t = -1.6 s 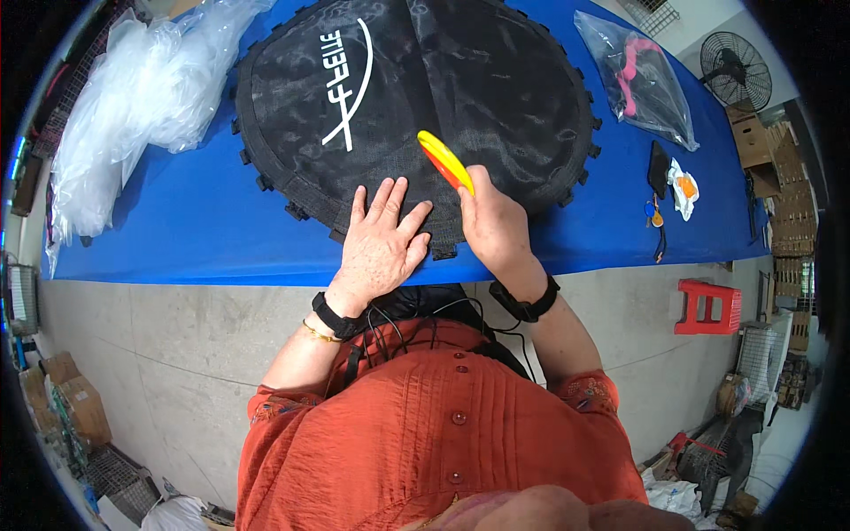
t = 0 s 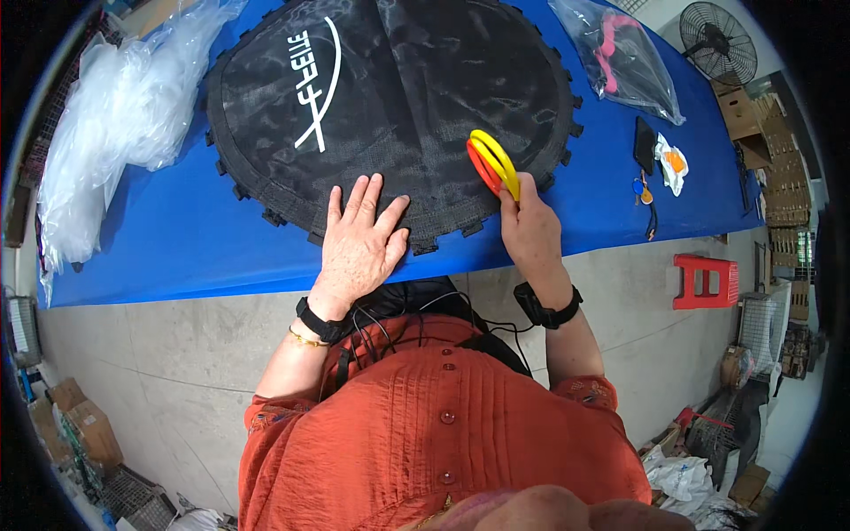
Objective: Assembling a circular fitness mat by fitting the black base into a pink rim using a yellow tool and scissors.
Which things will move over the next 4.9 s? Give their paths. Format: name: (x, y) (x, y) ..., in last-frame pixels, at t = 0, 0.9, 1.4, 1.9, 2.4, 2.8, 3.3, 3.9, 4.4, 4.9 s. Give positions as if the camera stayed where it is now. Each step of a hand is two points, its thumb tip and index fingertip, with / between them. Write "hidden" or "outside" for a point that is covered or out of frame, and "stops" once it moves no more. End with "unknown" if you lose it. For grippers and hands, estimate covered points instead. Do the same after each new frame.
scissors with yellow and red handles: (505, 179) (449, 206) (455, 199) (458, 205) (453, 209) (418, 209) (392, 187) (374, 206) (380, 207) (386, 204)
right hand: (503, 192)/(510, 185) (452, 218)/(456, 205) (456, 212)/(461, 200) (457, 216)/(462, 204) (452, 219)/(455, 205) (420, 220)/(423, 207) (394, 201)/(398, 188) (378, 217)/(382, 202) (384, 219)/(387, 204) (385, 214)/(390, 202)

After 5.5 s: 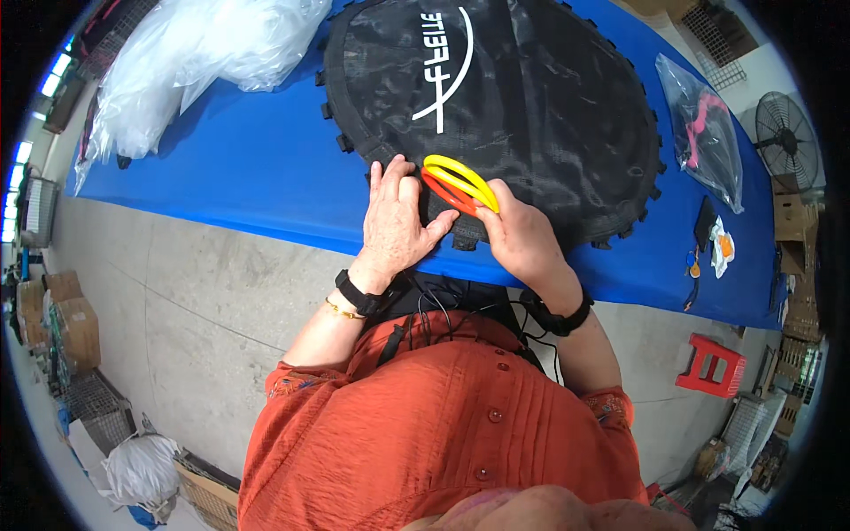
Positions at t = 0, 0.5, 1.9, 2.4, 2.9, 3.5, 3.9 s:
scissors with yellow and red handles: (479, 198) (476, 196) (470, 197) (459, 186) (476, 193) (491, 204) (478, 198)
right hand: (479, 208)/(487, 197) (477, 207)/(485, 196) (469, 206)/(476, 195) (463, 199)/(470, 187) (477, 203)/(483, 191) (491, 212)/(496, 199) (480, 209)/(486, 197)

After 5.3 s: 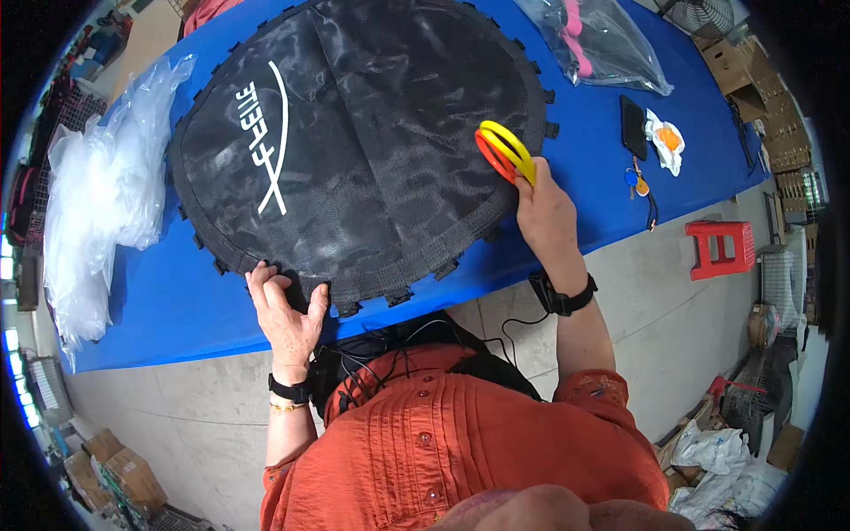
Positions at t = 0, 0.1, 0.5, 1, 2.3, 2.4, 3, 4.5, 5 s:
scissors with yellow and red handles: (519, 169) (522, 171) (526, 183) (519, 195) (518, 183) stops
left hand: (322, 285)/(286, 282) (316, 286)/(286, 284) (310, 291)/(289, 288) (316, 296)/(294, 292) (320, 283)/(301, 268) stops
right hand: (520, 176)/(526, 169) (521, 179)/(527, 169) (522, 190)/(526, 175) (527, 205)/(520, 181) (524, 191)/(519, 171) stops

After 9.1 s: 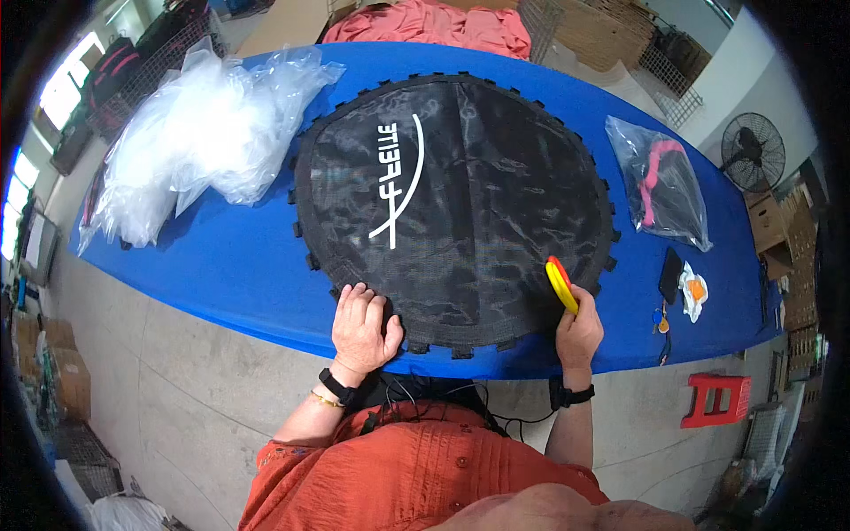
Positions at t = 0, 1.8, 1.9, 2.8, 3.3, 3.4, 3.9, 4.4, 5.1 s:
scissors with yellow and red handles: (567, 297) (562, 295) (562, 296) (559, 293) (582, 253) (590, 245) (594, 240) (591, 250) (587, 244)
right hand: (573, 306)/(574, 288) (569, 305)/(573, 287) (568, 305)/(573, 287) (564, 304)/(570, 288) (583, 265)/(587, 262) (589, 256)/(594, 253) (595, 251)/(601, 247) (592, 259)/(598, 255) (589, 257)/(593, 250)

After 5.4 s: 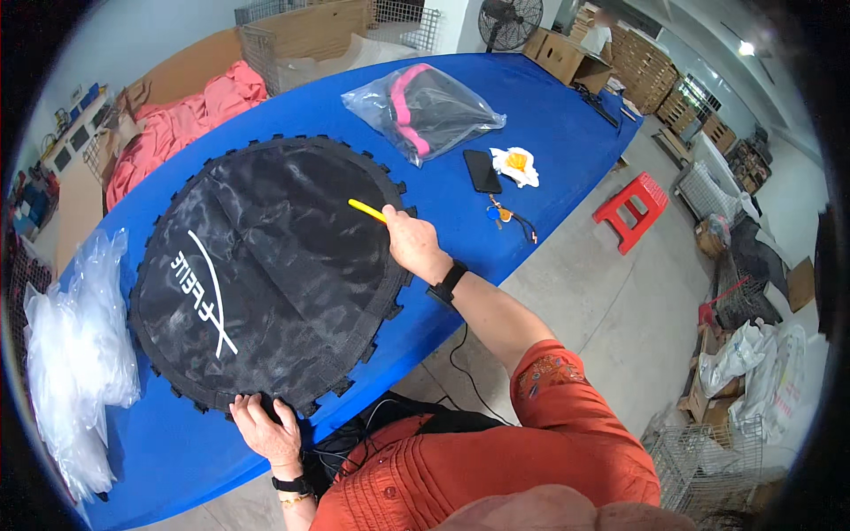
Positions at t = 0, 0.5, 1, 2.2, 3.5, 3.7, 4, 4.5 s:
scissors with yellow and red handles: (380, 216) (379, 213) (374, 211) (443, 219) (448, 219) stops
right hand: (393, 227)/(390, 217) (390, 222)/(388, 215) (389, 223)/(386, 213) (456, 230)/(447, 211) (444, 246)/(433, 217) (419, 287)/(397, 261) (411, 296)/(387, 273) (401, 295)/(381, 273)

